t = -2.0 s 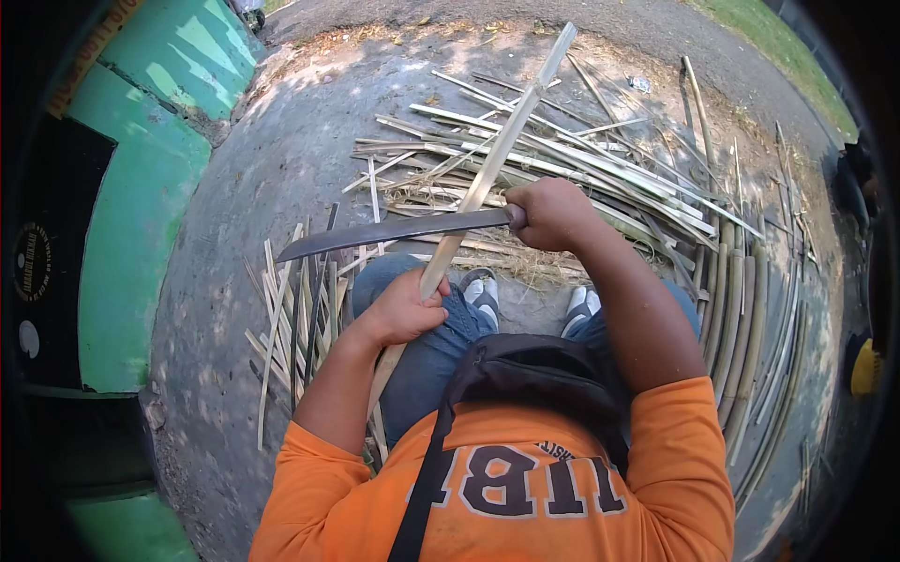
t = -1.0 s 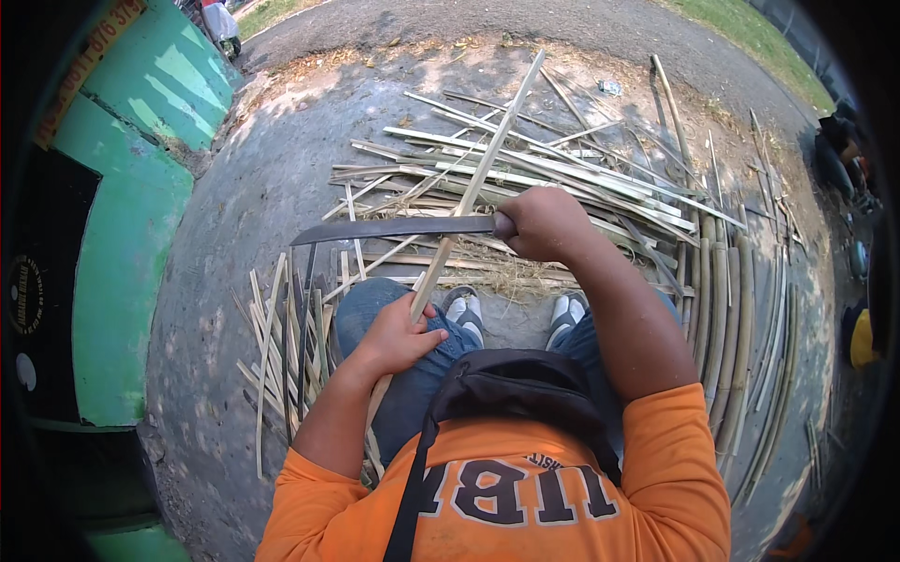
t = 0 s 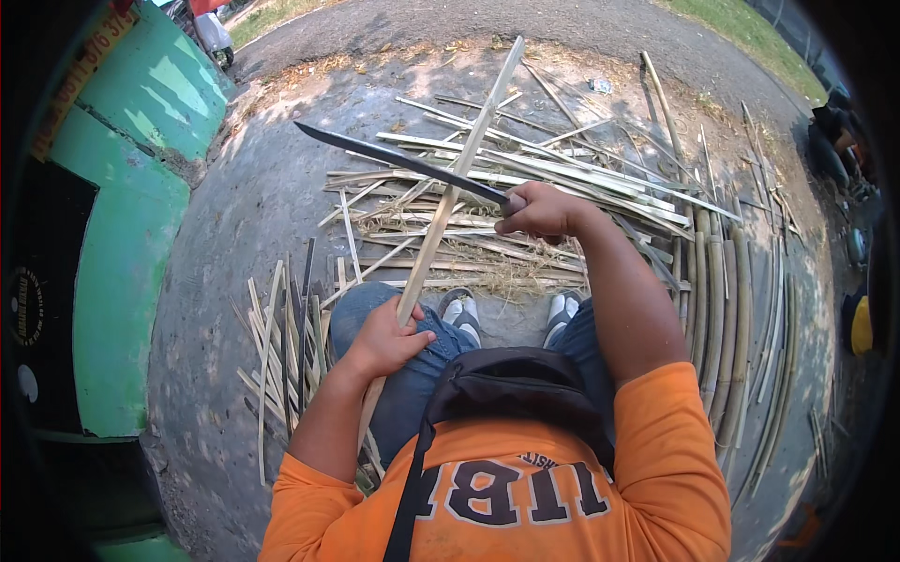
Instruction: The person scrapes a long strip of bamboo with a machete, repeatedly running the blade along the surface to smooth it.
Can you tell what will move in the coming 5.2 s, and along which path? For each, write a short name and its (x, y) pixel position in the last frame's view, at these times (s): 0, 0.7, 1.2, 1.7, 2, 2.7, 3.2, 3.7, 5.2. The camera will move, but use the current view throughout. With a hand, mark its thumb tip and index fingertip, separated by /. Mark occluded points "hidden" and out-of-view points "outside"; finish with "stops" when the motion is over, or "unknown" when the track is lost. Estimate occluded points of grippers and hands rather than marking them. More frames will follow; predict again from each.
machete: (411, 163) (419, 155) (472, 113) (456, 148) (519, 127) (596, 76) (599, 87) (584, 117) (564, 107)
long bamboo strip: (444, 211) (444, 213) (461, 209) (467, 203) (486, 209) (479, 203) (474, 176) (515, 184) (490, 201)
left hand: (433, 333)/(419, 316) (434, 332)/(419, 315) (438, 334)/(423, 317) (434, 339)/(422, 322) (439, 343)/(427, 326) (438, 341)/(429, 319) (468, 292)/(449, 271) (489, 290)/(462, 247) (407, 439)/(385, 435)
right hand: (501, 229)/(526, 220) (519, 199)/(522, 194) (548, 168)/(548, 169) (565, 159)/(569, 162) (613, 164)/(611, 159) (629, 167)/(639, 173) (555, 125)/(546, 125) (537, 149)/(528, 149) (535, 140)/(525, 142)

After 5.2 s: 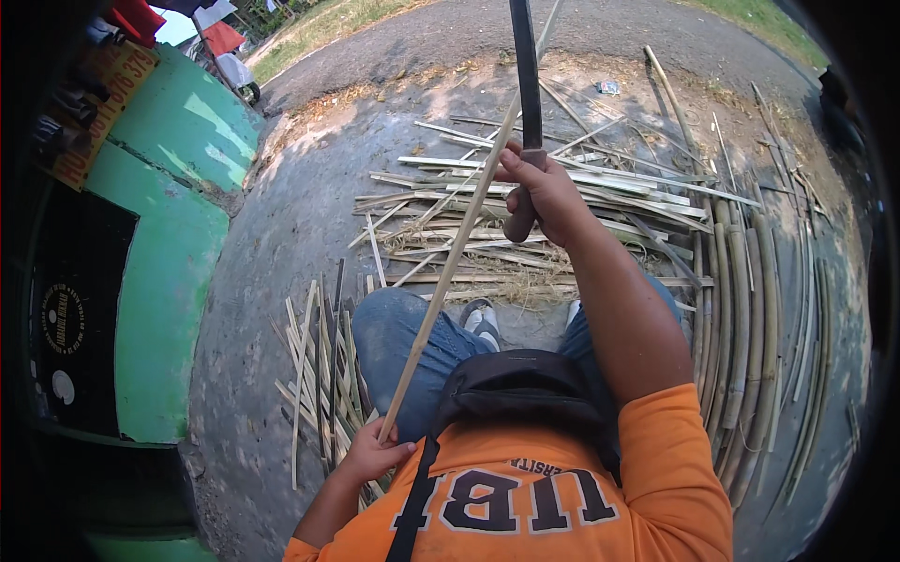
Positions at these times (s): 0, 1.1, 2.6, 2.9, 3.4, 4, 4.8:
machete: (532, 112) (362, 286) (362, 276) (366, 271) (365, 296) (370, 228) (550, 101)
long bamboo strip: (474, 211) (433, 170) (450, 160) (450, 161) (473, 165) (456, 166) (480, 171)
left hand: (415, 438)/(394, 433) (430, 318)/(420, 307) (428, 311)/(423, 300) (428, 308)/(422, 297) (431, 320)/(430, 308) (427, 322)/(420, 315) (447, 369)/(433, 349)
right hand: (505, 149)/(504, 152) (461, 267)/(465, 263) (467, 247)/(471, 246) (467, 247)/(473, 245) (470, 260)/(473, 258) (488, 216)/(495, 217) (508, 158)/(503, 150)

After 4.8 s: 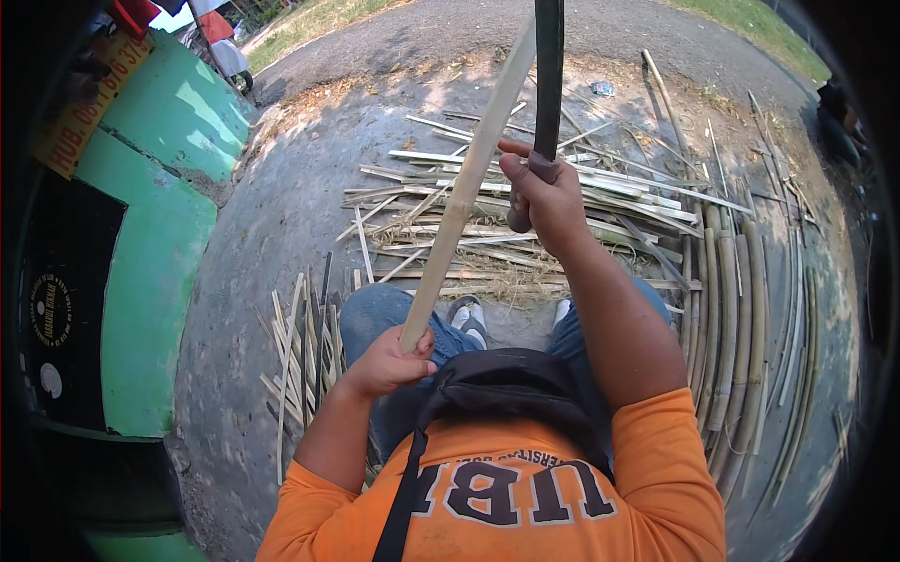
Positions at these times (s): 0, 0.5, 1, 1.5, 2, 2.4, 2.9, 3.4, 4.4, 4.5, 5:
machete: (548, 101) (557, 108) (507, 106) (344, 303) (346, 303) (364, 329) (367, 312) (362, 344) (361, 338) (359, 309) (350, 313)
long bamboo strip: (475, 169) (484, 181) (479, 161) (394, 192) (403, 218) (404, 234) (406, 250) (422, 251) (410, 257) stops
left hand: (436, 366)/(423, 346) (446, 355)/(441, 331) (413, 312)/(398, 314) (394, 340)/(386, 346) (370, 386)/(377, 390) (376, 406)/(378, 413) (389, 408)/(380, 423) stops
right hand: (504, 156)/(498, 148) (503, 156)/(502, 158) (477, 177)/(489, 189) (447, 289)/(446, 282) (453, 281)/(456, 278) (458, 301)/(460, 295) (464, 290)/(467, 284) (450, 303)/(453, 297) (445, 290)/(448, 285) (449, 276)/(454, 272) (444, 281)/(448, 278)

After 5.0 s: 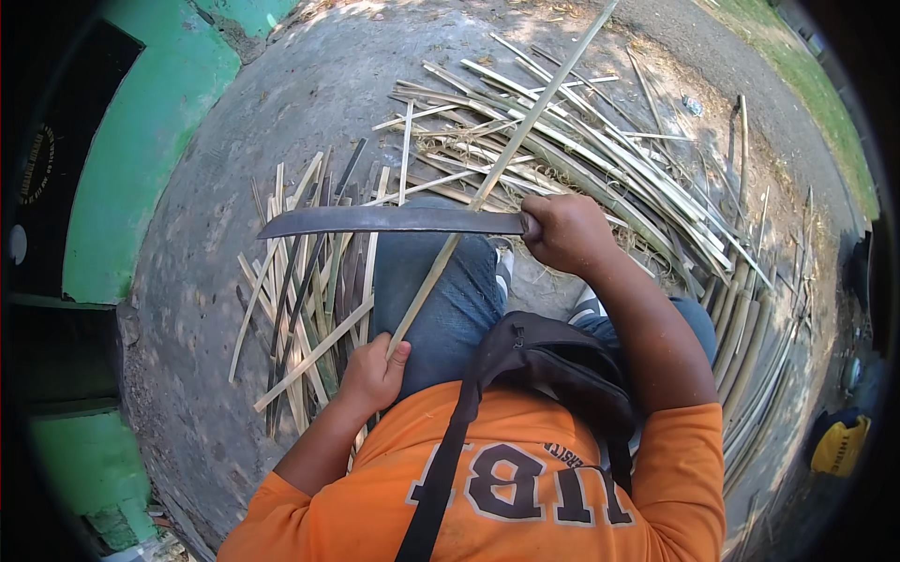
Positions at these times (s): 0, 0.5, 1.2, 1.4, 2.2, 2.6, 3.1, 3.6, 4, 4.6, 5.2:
machete: (399, 219) (396, 249) (407, 222) (390, 251) (390, 252) (421, 232) (398, 247) (408, 210) (405, 249) (420, 185) (441, 127)
right hand: (531, 224)/(535, 222) (525, 236)/(529, 232) (538, 219)/(542, 218) (528, 220)/(534, 218) (525, 225)/(530, 224) (553, 207)/(558, 207) (531, 214)/(537, 213) (546, 197)/(549, 199) (532, 219)/(539, 216) (543, 193)/(550, 193) (562, 172)/(566, 173)

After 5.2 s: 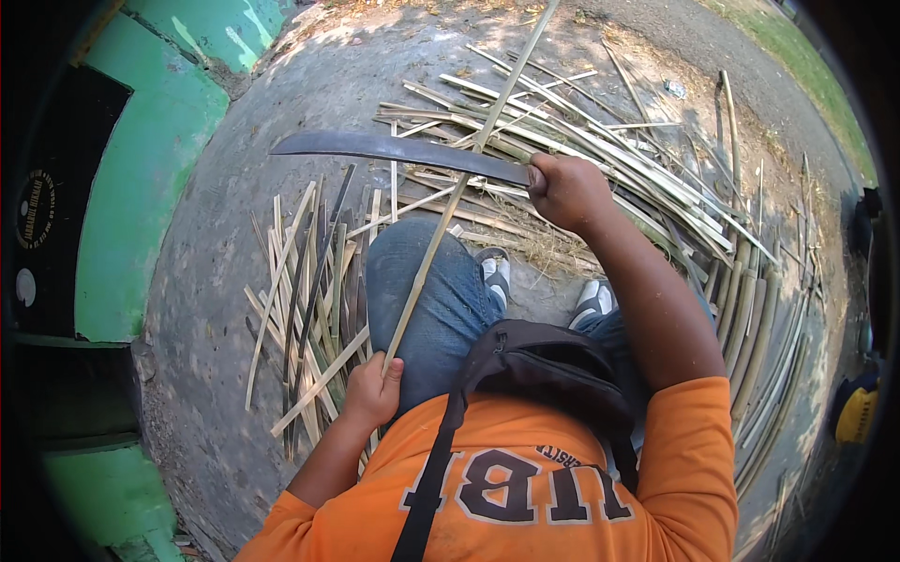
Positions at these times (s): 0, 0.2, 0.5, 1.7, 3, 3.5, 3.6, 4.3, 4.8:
machete: (411, 150) (382, 273) (387, 231) (377, 235) (401, 161) (423, 122) (401, 145) (377, 226) (384, 207)
right hand: (533, 177)/(538, 178) (496, 229)/(501, 225) (512, 204)/(516, 201) (506, 210)/(509, 206) (526, 177)/(531, 178) (541, 161)/(545, 164) (532, 172)/(536, 173) (505, 204)/(512, 202) (513, 193)/(520, 193)

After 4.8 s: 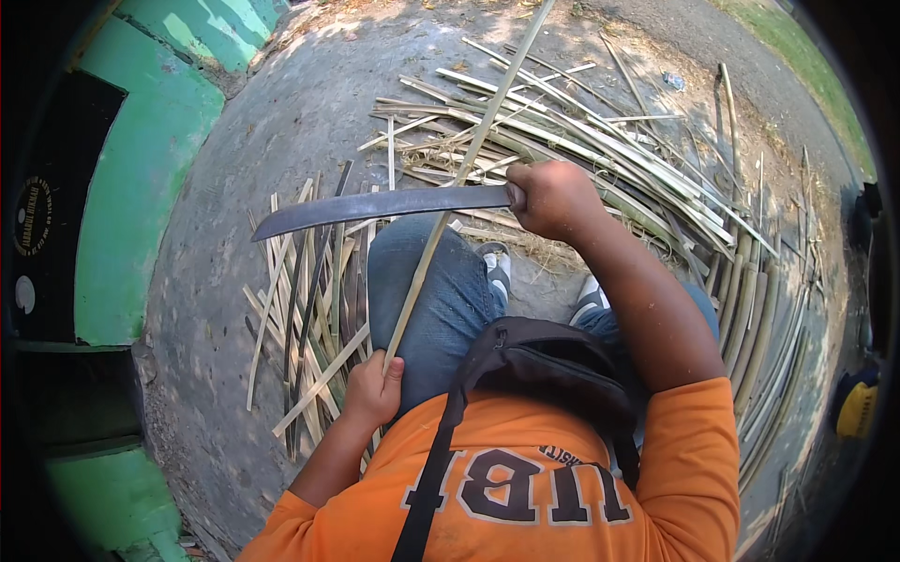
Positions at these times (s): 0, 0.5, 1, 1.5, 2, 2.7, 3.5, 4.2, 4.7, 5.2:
machete: (387, 204) (394, 187) (391, 210) (383, 213) (375, 251) (408, 175) (411, 157) (420, 132) (445, 94) (435, 131)
right hand: (517, 189)/(524, 189) (525, 184)/(529, 184) (522, 198)/(527, 196) (515, 204)/(522, 201) (497, 221)/(504, 216) (534, 181)/(540, 181) (539, 170)/(544, 172) (545, 161)/(552, 164) (563, 146)/(568, 149) (561, 162)/(561, 165)

